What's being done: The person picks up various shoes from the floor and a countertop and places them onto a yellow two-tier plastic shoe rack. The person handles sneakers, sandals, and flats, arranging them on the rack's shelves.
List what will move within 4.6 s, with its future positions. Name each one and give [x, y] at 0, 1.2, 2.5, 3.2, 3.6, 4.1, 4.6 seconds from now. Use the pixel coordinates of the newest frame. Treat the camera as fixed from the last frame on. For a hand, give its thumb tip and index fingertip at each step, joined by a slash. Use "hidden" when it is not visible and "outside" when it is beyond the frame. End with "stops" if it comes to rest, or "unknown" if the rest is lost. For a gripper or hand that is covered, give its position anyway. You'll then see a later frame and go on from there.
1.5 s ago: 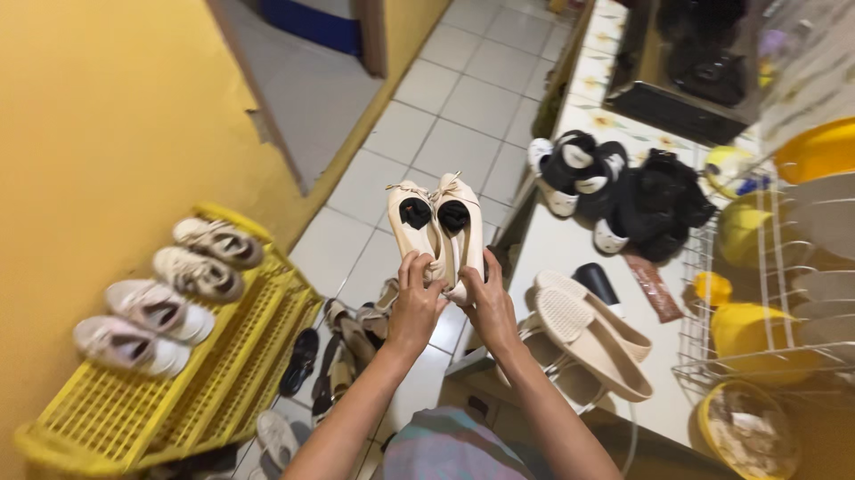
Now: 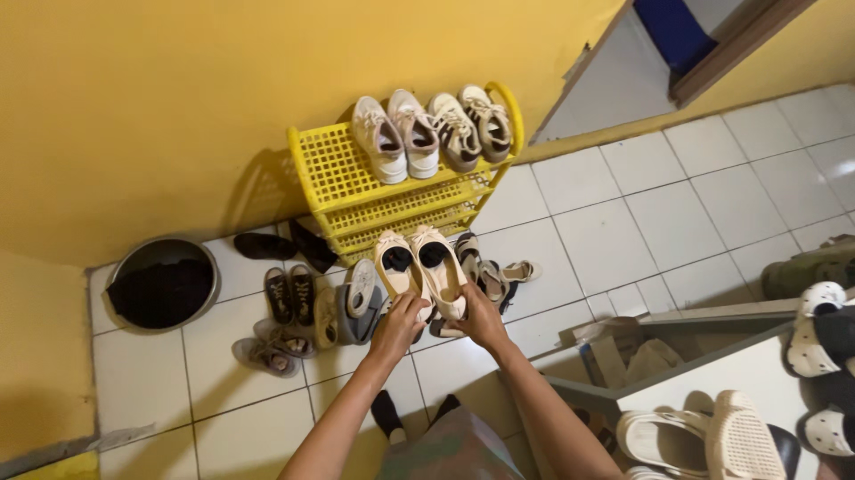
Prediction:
cream ballet flat with bow: [398, 271] [363, 225] [346, 205] [345, 216] stops
cream ballet flat with bow: [440, 269] [395, 224] [375, 213] stops
left hand: [423, 326]/[426, 305] [384, 265]/[384, 257] [357, 250]/[361, 219] [382, 248]/[360, 225] [388, 249]/[361, 226] [421, 254]/[383, 220] [475, 293]/[441, 237]
right hand: [447, 326]/[458, 295] [406, 272]/[412, 244] [380, 233]/[382, 210] [388, 239]/[385, 214] [379, 239]/[388, 209] [416, 256]/[437, 218] [474, 290]/[514, 252]

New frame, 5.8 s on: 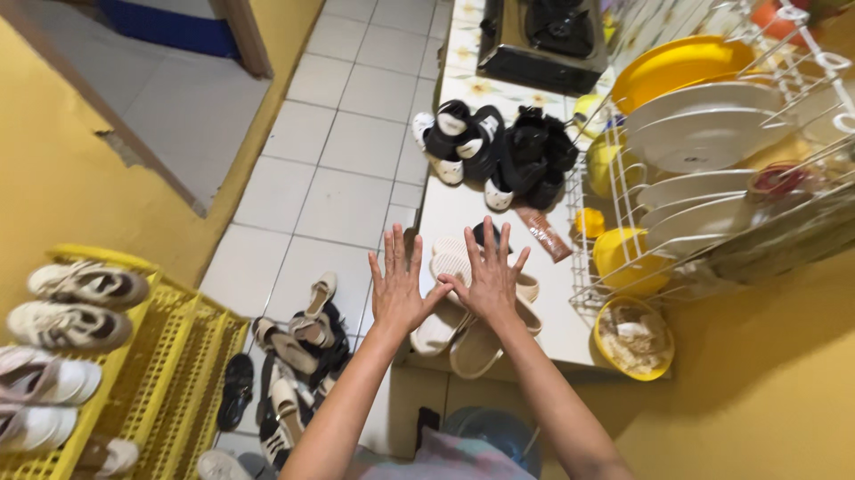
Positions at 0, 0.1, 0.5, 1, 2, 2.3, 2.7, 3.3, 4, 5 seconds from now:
glossy black pointed flat: [526, 144] [526, 144] [526, 144] [526, 144] [523, 113] [522, 94] [482, 91] [341, 163] [197, 292] [152, 383]
glossy black pointed flat: [556, 155] [556, 155] [556, 155] [556, 155] [551, 122] [553, 102] [518, 94] [379, 162] [232, 264] [170, 337]
left hand: [451, 286]/[414, 234] [462, 274]/[427, 221] [489, 220]/[473, 172] [518, 185]/[508, 139] [531, 149]/[537, 125] [525, 145]/[531, 126] [489, 150]/[495, 130] [377, 226]/[371, 200] [265, 333]/[241, 312] [243, 377]/[211, 374]
right hand: [440, 277]/[467, 227] [451, 266]/[481, 217] [485, 226]/[517, 183] [514, 185]/[551, 146] [546, 154]/[548, 139] [554, 140]/[553, 130] [524, 135]/[524, 126] [399, 201]/[394, 191] [271, 293]/[263, 288] [228, 354]/[224, 349]

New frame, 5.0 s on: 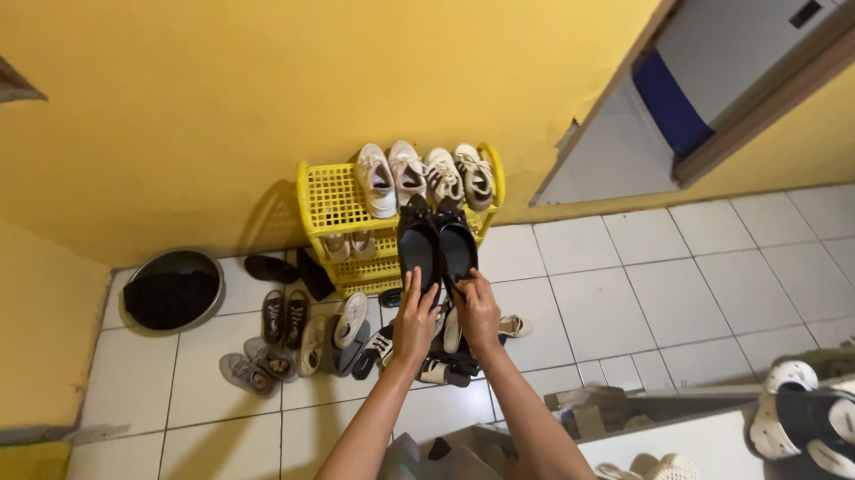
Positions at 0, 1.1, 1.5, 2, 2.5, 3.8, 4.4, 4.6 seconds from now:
glossy black pointed flat: [417, 245] [354, 270] [342, 255] [344, 247] [344, 249] [336, 245] stops
glossy black pointed flat: [456, 244] [379, 250] [371, 247] [370, 240] stops
left hand: [438, 308]/[435, 284] [367, 320]/[364, 300] [358, 291]/[356, 280] [358, 267]/[357, 255] [357, 261]/[354, 247] [370, 280]/[345, 248] [408, 287]/[380, 241] [427, 299]/[408, 246]
right hand: [455, 291]/[460, 287] [387, 279]/[390, 274] [378, 274]/[380, 270] [372, 251]/[375, 247] [366, 245]/[367, 236] [358, 271]/[372, 240] [392, 278]/[418, 243] [416, 290]/[449, 254]

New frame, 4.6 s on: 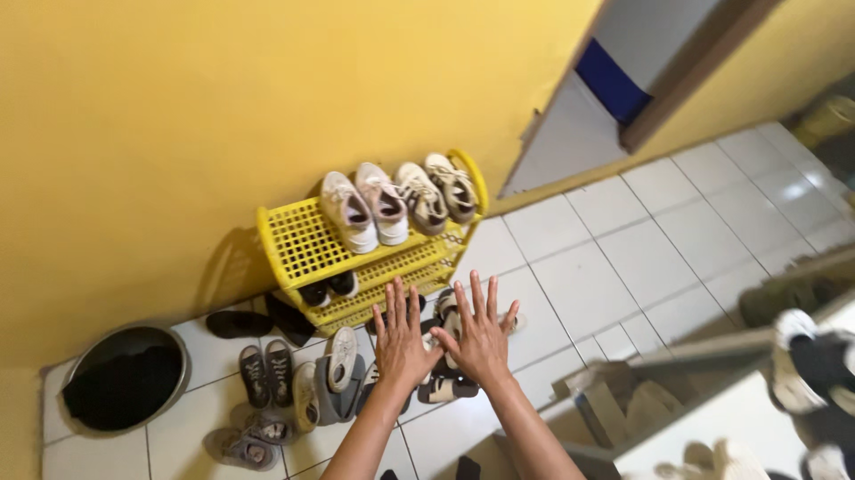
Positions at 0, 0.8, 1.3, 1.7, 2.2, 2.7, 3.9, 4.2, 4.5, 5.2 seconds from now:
black sneaker with white stripes: [826, 367] [826, 367] [826, 367] [826, 367] [826, 367] [836, 343] outside [846, 349] [791, 339] [566, 302]
black sneaker with white stripes: hidden [848, 404] [848, 404] [848, 404] [848, 404] [852, 383] outside outside [834, 384] [616, 321]
left hand: [444, 337]/[410, 283] [603, 417]/[604, 331] [726, 459]/[759, 379] [809, 458]/[846, 390] [794, 396]/[838, 351] [799, 370]/[852, 335] [821, 390]/[840, 367] [801, 392]/[819, 369] [752, 391]/[764, 361] [554, 366]/[551, 345]
right hand: [431, 331]/[458, 282] [588, 396]/[651, 361] [732, 429]/[810, 417] [801, 434]/outside [791, 405]/outside [788, 390]/[834, 382] outside [838, 427]/outside [792, 416]/[830, 428] [587, 371]/[614, 371]

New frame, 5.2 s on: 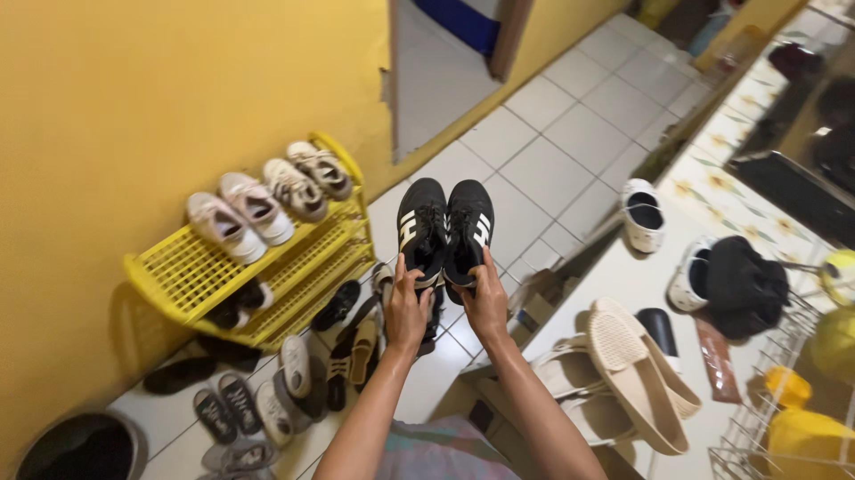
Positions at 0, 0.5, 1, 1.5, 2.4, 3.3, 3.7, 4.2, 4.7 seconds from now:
black sneaker with white stripes: [422, 232] [329, 267] [311, 279] [310, 288] [302, 277] [298, 274] [297, 276] [294, 274] [283, 270]
black sneaker with white stripes: [469, 232] [374, 256] [344, 257] [338, 266] [323, 259] [322, 254] [321, 256] [322, 256] [310, 251]
left hand: [429, 290]/[418, 274] [353, 319]/[335, 307] [341, 319]/[326, 314] [340, 317]/[328, 313] [321, 291]/[308, 288] [312, 285]/[304, 274] [307, 276]/[299, 265] [315, 274]/[285, 263] [336, 288]/[297, 271]
right hand: [456, 283]/[474, 275] [381, 308]/[389, 293] [366, 295]/[364, 278] [361, 298]/[353, 276] [336, 275]/[336, 260] [330, 264]/[319, 256] [324, 260]/[314, 250] [325, 266]/[315, 243] [325, 283]/[317, 250]

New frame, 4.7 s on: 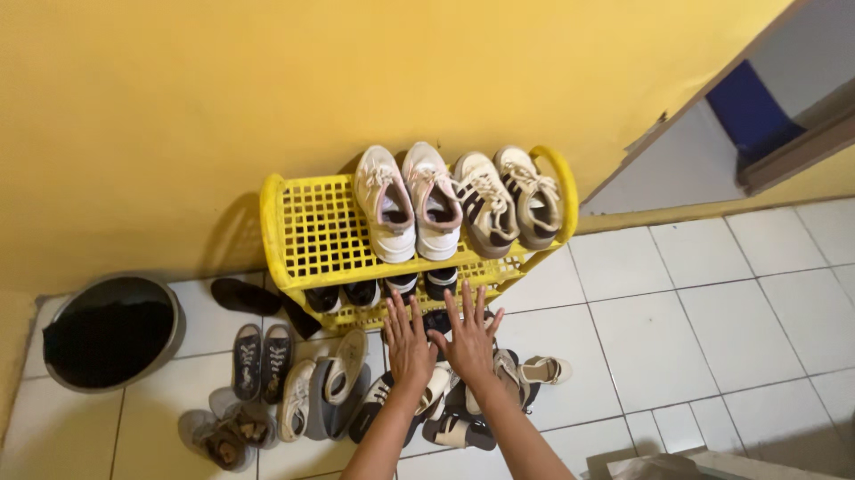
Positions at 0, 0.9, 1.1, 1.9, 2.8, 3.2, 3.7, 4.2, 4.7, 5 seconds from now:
left hand: [435, 343]/[409, 295] [492, 459]/[508, 371] outside/[565, 423] outside outside outside outside outside outside outside
right hand: [429, 333]/[448, 289] [493, 450]/[557, 393] outside/[602, 446] outside outside outside outside outside outside outside

